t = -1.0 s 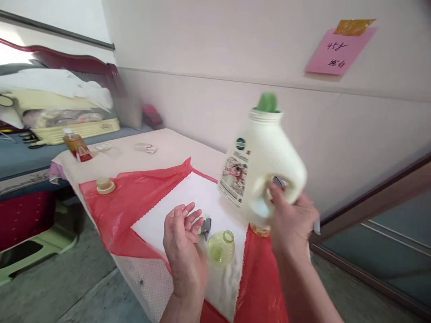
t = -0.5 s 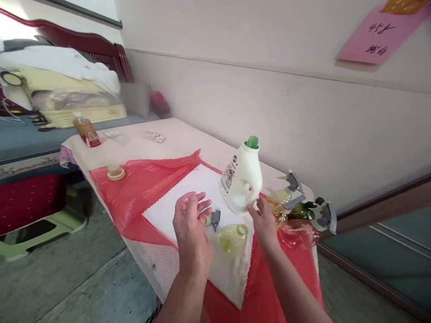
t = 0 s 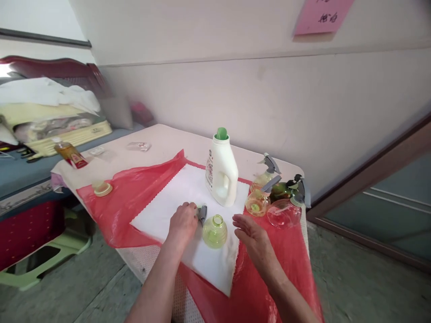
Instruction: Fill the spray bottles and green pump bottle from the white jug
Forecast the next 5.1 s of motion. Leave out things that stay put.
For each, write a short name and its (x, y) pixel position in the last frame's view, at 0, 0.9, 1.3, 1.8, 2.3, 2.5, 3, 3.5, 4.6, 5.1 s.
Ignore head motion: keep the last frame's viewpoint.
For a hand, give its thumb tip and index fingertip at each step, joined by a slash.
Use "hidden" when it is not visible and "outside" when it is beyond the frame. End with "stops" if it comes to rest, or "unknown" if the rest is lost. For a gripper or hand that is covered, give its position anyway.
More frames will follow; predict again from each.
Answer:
ribbed yellow-green spray bottle: (215, 232) (215, 232) (216, 230) (229, 223) (237, 222) (239, 232) (229, 235) (230, 237) (224, 230) (225, 227)
grey and pale green trigger spray head: (201, 214) (168, 181) (171, 184) (202, 188) (206, 186) (208, 185) (201, 185) (201, 186) (189, 185) (190, 185)
left hand: (195, 215)/(199, 210) (182, 190)/(177, 187) (188, 196)/(181, 188) (211, 198)/(208, 190) (216, 196)/(215, 191) (214, 197)/(215, 190) (205, 194)/(206, 190) (208, 194)/(208, 192) (200, 192)/(201, 192) (201, 192)/(203, 191)
right hand: (237, 229)/(234, 217) (228, 246)/(225, 215) (213, 246)/(220, 214) (228, 239)/(238, 212) (238, 237)/(244, 211) (243, 235)/(237, 214) (238, 234)/(229, 217) (241, 230)/(227, 218) (244, 221)/(229, 224) (248, 217)/(221, 222)

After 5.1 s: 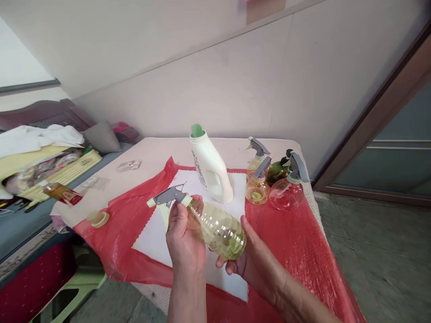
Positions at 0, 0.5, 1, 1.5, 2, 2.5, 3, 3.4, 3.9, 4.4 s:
ribbed yellow-green spray bottle: (221, 231) (218, 229) (212, 227) (251, 223) (274, 213) (270, 212) stops
grey and pale green trigger spray head: (168, 197) (169, 199) (175, 200) (240, 198) (285, 185) (274, 183) stops
left hand: (181, 202)/(184, 199) (182, 203)/(182, 200) (192, 202)/(183, 201) (267, 222)/(247, 200) (275, 225)/(263, 204) (302, 279)/(279, 244) outside outside outside outside
right hand: (240, 214)/(216, 226) (241, 218)/(217, 227) (223, 245)/(226, 215) (251, 231)/(253, 207) (283, 226)/(282, 196) (329, 304)/(308, 256) outside outside outside outside

